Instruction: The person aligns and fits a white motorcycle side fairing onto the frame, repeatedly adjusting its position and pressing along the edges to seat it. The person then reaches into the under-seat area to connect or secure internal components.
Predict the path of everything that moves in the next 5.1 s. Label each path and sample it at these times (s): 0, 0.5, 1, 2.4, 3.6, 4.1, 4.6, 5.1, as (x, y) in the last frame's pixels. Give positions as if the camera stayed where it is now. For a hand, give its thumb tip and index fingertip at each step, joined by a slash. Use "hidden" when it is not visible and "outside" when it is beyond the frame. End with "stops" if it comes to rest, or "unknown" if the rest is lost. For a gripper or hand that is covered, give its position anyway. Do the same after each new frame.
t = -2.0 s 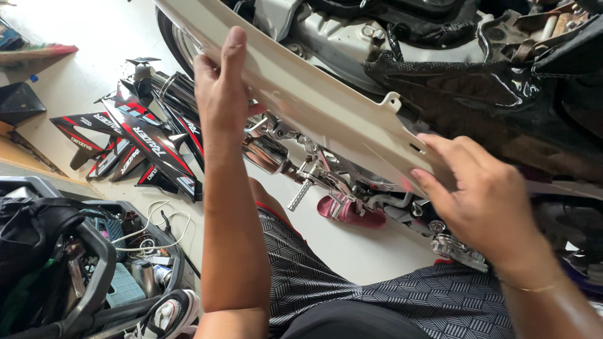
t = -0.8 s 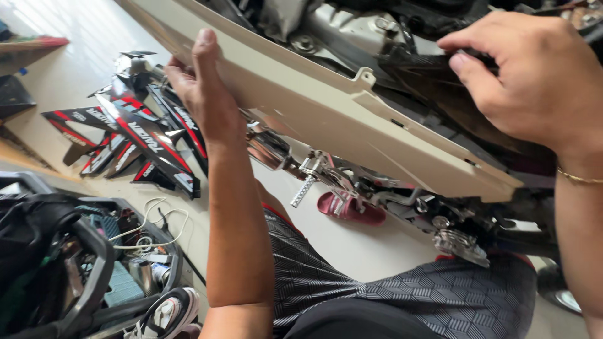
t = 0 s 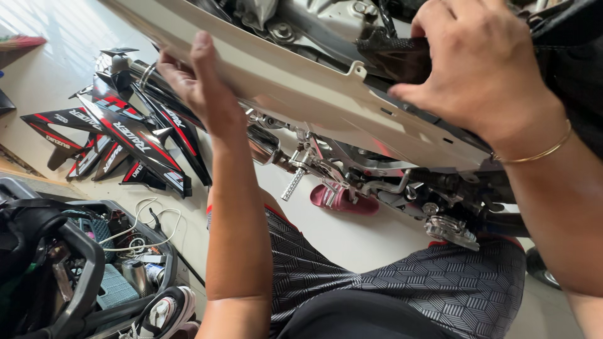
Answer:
white motorcycle side fairing: (269, 73) (283, 78) (287, 79) (291, 82) (242, 64) (246, 44) (248, 31) (257, 52)
left hand: (199, 40)/(178, 35) (213, 38)/(192, 35) (209, 38)/(195, 36) (214, 43)/(195, 37) (182, 46)/(155, 40) (177, 16)/(153, 8) outside (170, 13)/outside
right hand: (398, 87)/(426, 38) (396, 81)/(429, 44) (416, 87)/(427, 54) (406, 81)/(414, 64) (396, 39)/(414, 8) (392, 38)/(409, 10) (387, 38)/(408, 16) (392, 48)/(412, 23)

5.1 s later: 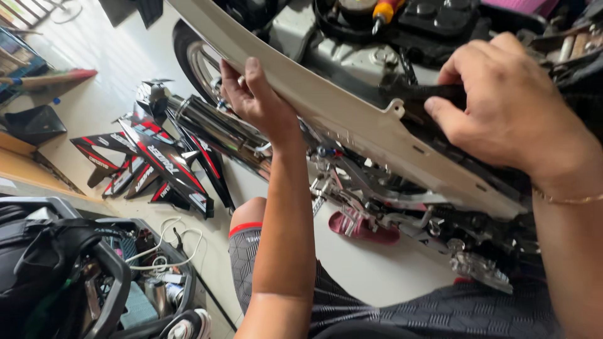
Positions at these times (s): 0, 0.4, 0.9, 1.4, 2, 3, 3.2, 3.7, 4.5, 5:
white motorcycle side fairing: (311, 96) (308, 102) (313, 90) (320, 103) (326, 101) (326, 97) (321, 96) (307, 81) (314, 84) (315, 82)
left hand: (251, 64)/(229, 52) (248, 69)/(227, 56) (246, 52)/(222, 47) (255, 63)/(238, 55) (267, 57)/(253, 44) (263, 56)/(244, 50) (257, 55)/(238, 50) (248, 49)/(223, 47) (254, 53)/(234, 44) (257, 54)/(232, 49)
right hand: (433, 105)/(451, 87) (440, 107)/(458, 87) (441, 110)/(458, 91) (445, 119)/(463, 99) (458, 151)/(475, 136) unknown

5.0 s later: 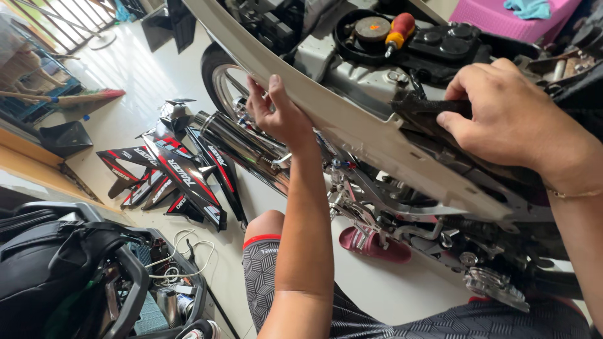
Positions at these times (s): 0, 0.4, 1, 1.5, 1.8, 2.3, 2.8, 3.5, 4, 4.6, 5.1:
white motorcycle side fairing: (322, 105) (324, 96) (324, 98) (327, 103) (340, 116) (355, 121) (357, 124) (360, 119) (366, 123) (351, 121) (347, 114)
left hand: (273, 80)/(251, 74) (275, 68)/(250, 67) (278, 67)/(256, 66) (284, 69)/(262, 66) (298, 78)/(282, 71) (307, 81)/(286, 69) (306, 84)/(294, 68) (325, 93)/(290, 74) (328, 93)/(296, 71) (326, 94)/(286, 74) (345, 124)/(300, 102)
right hand: (443, 119)/(455, 101) (432, 114)/(444, 95) (420, 142)/(441, 96) (431, 151)/(442, 113) (506, 216)/(528, 216) (483, 272)/(495, 280) (479, 262)/(507, 269) (485, 257)/(513, 271) (486, 258)/(523, 264) (479, 258)/(511, 268) (478, 252)/(516, 264)

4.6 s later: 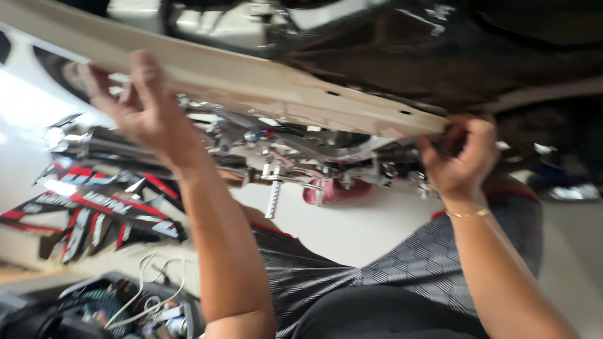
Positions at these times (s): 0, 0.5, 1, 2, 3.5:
white motorcycle side fairing: (203, 75) (197, 69) (181, 73) (170, 63) (167, 59)
left hand: (141, 61)/(81, 63) (196, 86)/(131, 89) (253, 91)/(182, 104) (241, 70)/(176, 105) (235, 68)/(197, 101)
right hand: (420, 133)/(450, 126) (418, 128)/(453, 120) (396, 93)/(414, 46) (317, 70)/outside (380, 108)/(375, 67)

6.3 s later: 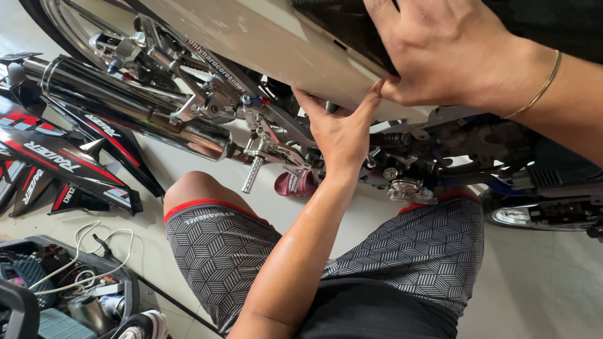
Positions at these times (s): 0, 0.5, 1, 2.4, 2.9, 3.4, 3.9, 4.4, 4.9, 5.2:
white motorcycle side fairing: (259, 28) (255, 29) (244, 20) outside outside outside outside outside outside outside
left hand: (379, 86)/(299, 69) (372, 85)/(297, 70) (368, 89)/(317, 77) outside outside unknown

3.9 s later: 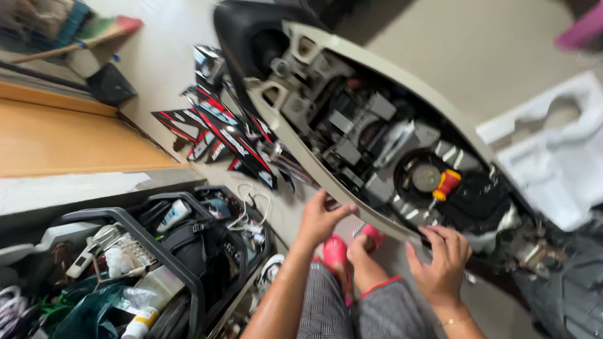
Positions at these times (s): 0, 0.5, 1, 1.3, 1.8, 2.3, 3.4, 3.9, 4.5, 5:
white motorcycle side fairing: (332, 186) (329, 166) (319, 163) (325, 163) (326, 164) (329, 159) (328, 150) (320, 151) (318, 150) (315, 142)
left hand: (351, 205)/(342, 186) (338, 179)/(341, 181) (331, 174)/(327, 182) (335, 169)/(334, 175) (334, 168)/(336, 171) (323, 147)/(337, 164) (315, 146)/(317, 157) (320, 147)/(322, 160) (319, 148)/(322, 157) (297, 131)/(300, 145)
right hand: (407, 240)/(420, 225) (361, 194)/(373, 181) (365, 193)/(379, 183) (368, 195)/(378, 186) (370, 199)/(379, 189) (366, 196)/(377, 184) (341, 162)/(345, 151) (332, 160)/(334, 147) (329, 160)/(332, 147) (324, 146)/(324, 130)

